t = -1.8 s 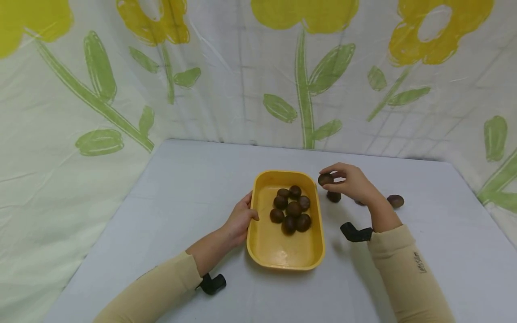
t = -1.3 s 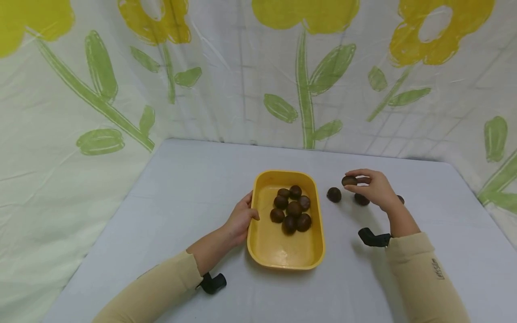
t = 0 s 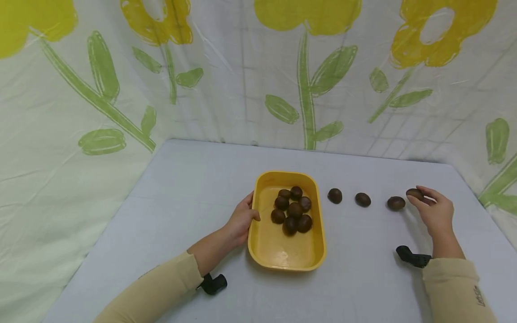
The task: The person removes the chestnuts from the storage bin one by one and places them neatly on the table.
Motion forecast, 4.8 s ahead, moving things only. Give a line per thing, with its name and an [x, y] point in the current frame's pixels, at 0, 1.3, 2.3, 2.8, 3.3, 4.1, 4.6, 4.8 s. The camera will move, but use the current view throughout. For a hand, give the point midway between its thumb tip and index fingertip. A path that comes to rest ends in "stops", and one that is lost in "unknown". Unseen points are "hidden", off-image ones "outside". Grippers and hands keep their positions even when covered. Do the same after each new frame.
brown chestnut: [414, 195] [425, 207] stops
right hand: [408, 190] [422, 204] [422, 180] [368, 173] [325, 172] [289, 180] [278, 191] [274, 193]

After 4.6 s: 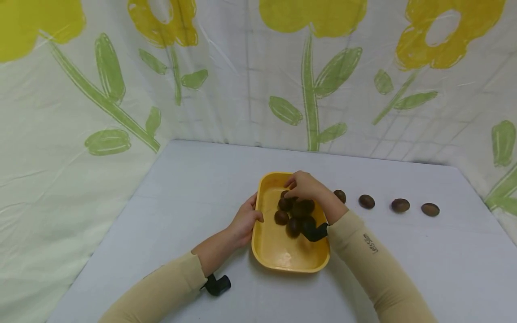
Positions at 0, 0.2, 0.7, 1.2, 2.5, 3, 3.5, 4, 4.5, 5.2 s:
brown chestnut: [286, 195] [283, 194] [280, 189] [279, 188] [306, 180] [335, 185] [342, 199] [343, 219] [341, 224] [342, 227]
right hand: [281, 192] [278, 194] [273, 196] [272, 195] [299, 181] [327, 185] [336, 200] [336, 221] [335, 225] [335, 228]

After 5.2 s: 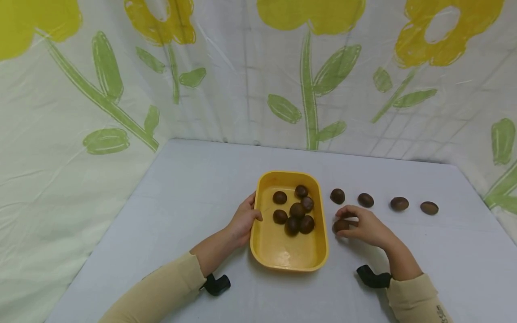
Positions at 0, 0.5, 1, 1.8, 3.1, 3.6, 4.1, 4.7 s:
brown chestnut: [279, 197] [279, 197] [279, 197] [279, 197] [275, 192] [283, 192] [316, 185] [347, 185]
right hand: [334, 226] [340, 209] [324, 188] [278, 185] [271, 198] [274, 195] [307, 184] [338, 184]

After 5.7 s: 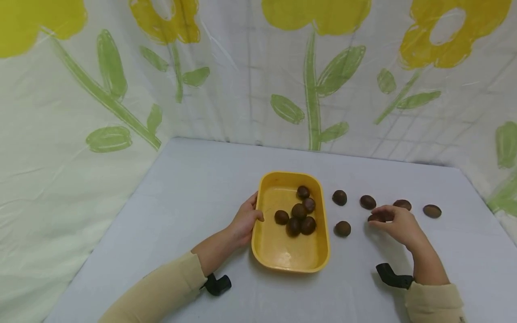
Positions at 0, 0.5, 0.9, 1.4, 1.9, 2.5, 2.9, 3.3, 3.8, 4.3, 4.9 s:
brown chestnut: [376, 220] [373, 229] stops
brown chestnut: [303, 192] [303, 192] [303, 192] [303, 192] [303, 192] [303, 192] [303, 192] [298, 191] [292, 191] [288, 192] [303, 190]
right hand: [366, 219] [364, 230] [364, 231] [364, 229] [365, 214] [319, 184] [296, 181] [292, 186] [289, 200] [280, 196] [292, 192]

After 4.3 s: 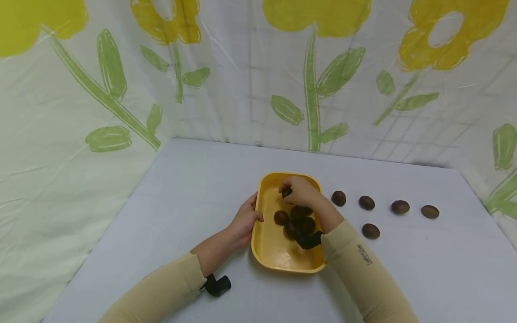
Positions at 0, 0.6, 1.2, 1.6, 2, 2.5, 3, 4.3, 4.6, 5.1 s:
brown chestnut: [288, 192] [303, 190] [324, 189] [345, 191] [367, 202] [395, 219] [409, 227] [408, 235] stops
right hand: [280, 197] [292, 192] [316, 188] [336, 191] [357, 202] [386, 216] [400, 225] [400, 235] stops

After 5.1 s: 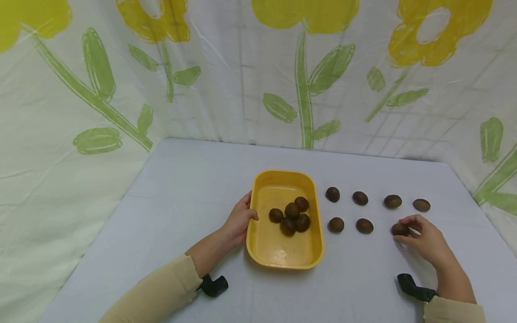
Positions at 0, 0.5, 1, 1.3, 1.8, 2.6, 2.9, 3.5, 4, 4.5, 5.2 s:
brown chestnut: [275, 215] [275, 215] [275, 215] [275, 215] [275, 215] [275, 215] [272, 214] [273, 207] [293, 203] [335, 201] [399, 209]
right hand: [395, 232] [397, 213] [361, 190] [327, 181] [288, 191] [268, 212] [269, 218] [267, 210] [287, 204] [327, 201] [391, 208]

